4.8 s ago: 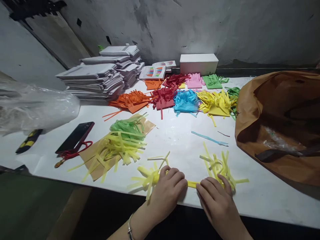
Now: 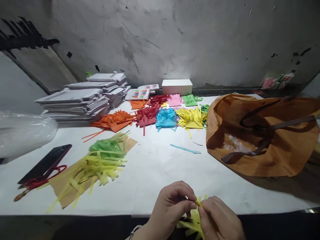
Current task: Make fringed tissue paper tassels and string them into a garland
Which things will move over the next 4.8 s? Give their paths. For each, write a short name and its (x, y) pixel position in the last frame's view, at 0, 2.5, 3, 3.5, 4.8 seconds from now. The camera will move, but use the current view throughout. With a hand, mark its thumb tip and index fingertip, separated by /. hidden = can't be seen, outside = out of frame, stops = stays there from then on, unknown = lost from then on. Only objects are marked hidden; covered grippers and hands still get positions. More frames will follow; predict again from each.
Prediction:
yellow tissue paper tassel: (196, 215) hidden (103, 143) stops
stack of blue fringed tissue paper: (166, 119) (166, 119) (166, 119) (161, 113) (157, 116)
stack of yellow fringed tissue paper: (190, 118) (190, 118) (190, 118) (198, 116) (197, 118)
left hand: (198, 206)/(195, 204) (129, 189)/(134, 194) (99, 130)/(97, 121) (172, 123)/(173, 123) (173, 128)/(175, 128)

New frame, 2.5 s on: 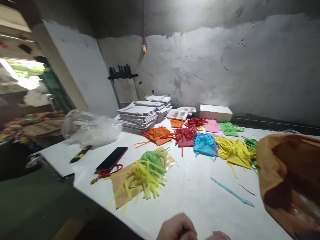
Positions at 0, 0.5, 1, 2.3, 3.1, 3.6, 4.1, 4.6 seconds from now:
stack of blue fringed tissue paper: (206, 145) (206, 145) (202, 137) (198, 139) stops
stack of yellow fringed tissue paper: (235, 152) (235, 152) (244, 149) stops
pink fringed tissue tassel sheet: hidden hidden (218, 144) (220, 150) (223, 154) (224, 158) (222, 156) (222, 156)
left hand: (185, 217)/(184, 226) (161, 144)/(159, 135) (212, 150)/(212, 149) (214, 156)/(217, 156) (221, 163)/(223, 164) (216, 160)/(217, 163) stops

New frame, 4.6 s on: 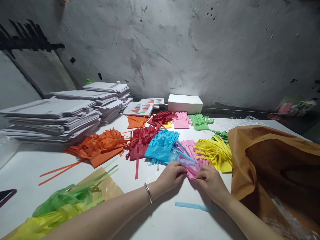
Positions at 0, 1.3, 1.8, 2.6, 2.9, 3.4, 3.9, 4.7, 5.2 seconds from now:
pink fringed tissue tassel sheet: (193, 168) (190, 167) (190, 167) (190, 168) (190, 167) (190, 169) (200, 173) (201, 169) (204, 161)
left hand: (186, 174)/(189, 175) (182, 172)/(188, 175) (185, 172)/(187, 176) (185, 173)/(187, 176) (185, 173)/(187, 176) (186, 174)/(187, 176) (191, 186)/(195, 182) (193, 170)/(194, 174) (190, 125)/(189, 123)
right hand: (196, 177)/(195, 182) (189, 172)/(188, 177) (189, 174)/(190, 177) (189, 174)/(190, 178) (189, 173)/(189, 178) (190, 173)/(191, 178) (210, 185)/(212, 190) (209, 180)/(208, 182) (229, 203)/(228, 207)

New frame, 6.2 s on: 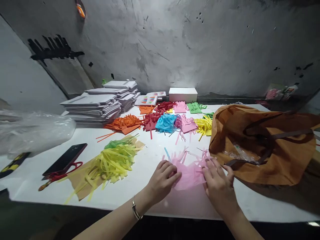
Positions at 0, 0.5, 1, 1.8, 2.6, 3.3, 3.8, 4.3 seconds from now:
pink fringed tissue tassel sheet: (190, 176) (181, 183) (177, 185) (180, 187) (180, 182) (178, 177) stops
left hand: (176, 173)/(181, 175) (166, 188)/(178, 183) (160, 189)/(172, 183) (157, 197)/(171, 192) (157, 193)/(172, 183) (167, 185)/(176, 180) (168, 186)/(176, 182) (162, 189)/(174, 181)
right hand: (208, 177)/(202, 167) (191, 196)/(187, 179) (184, 194)/(176, 188) (195, 205)/(189, 184) (199, 193)/(190, 186) (172, 212)/(167, 202) (193, 195)/(194, 190) (202, 182)/(199, 160)

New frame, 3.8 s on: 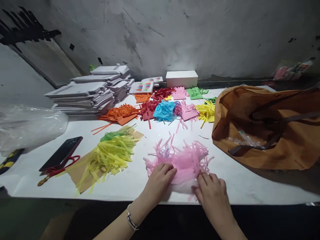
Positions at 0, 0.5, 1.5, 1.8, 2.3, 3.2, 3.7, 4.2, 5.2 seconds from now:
left hand: (170, 175)/(177, 172) (164, 179)/(176, 171) (174, 184)/(178, 177) (172, 175)/(172, 178) (168, 165)/(169, 168) (174, 174)/(176, 175) (167, 169)/(171, 171) (172, 172)/(173, 174) (166, 171)/(168, 175)
right hand: (195, 183)/(196, 178) (205, 170)/(201, 148) (197, 179)/(188, 175) (194, 175)/(190, 174) (193, 160)/(192, 161) (185, 176)/(181, 174) (189, 165)/(188, 168) (181, 171)/(180, 179) (192, 169)/(190, 174)

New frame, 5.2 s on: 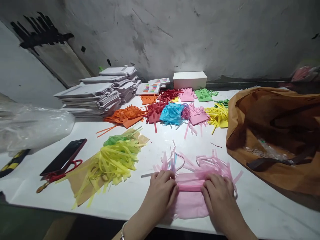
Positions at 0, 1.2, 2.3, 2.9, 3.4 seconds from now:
pink fringed tissue tassel sheet: (190, 184) (191, 191) (193, 181) (282, 154) outside
pink fringed tissue sheet: (191, 207) (191, 207) (191, 207) (200, 180) (219, 190)
left hand: (175, 184)/(177, 190) (182, 190)/(186, 192) (192, 193)/(190, 198) (187, 188)/(192, 177) outside
right hand: (206, 185)/(203, 190) (202, 193)/(198, 197) (198, 182)/(195, 191) (316, 153)/(317, 154) outside

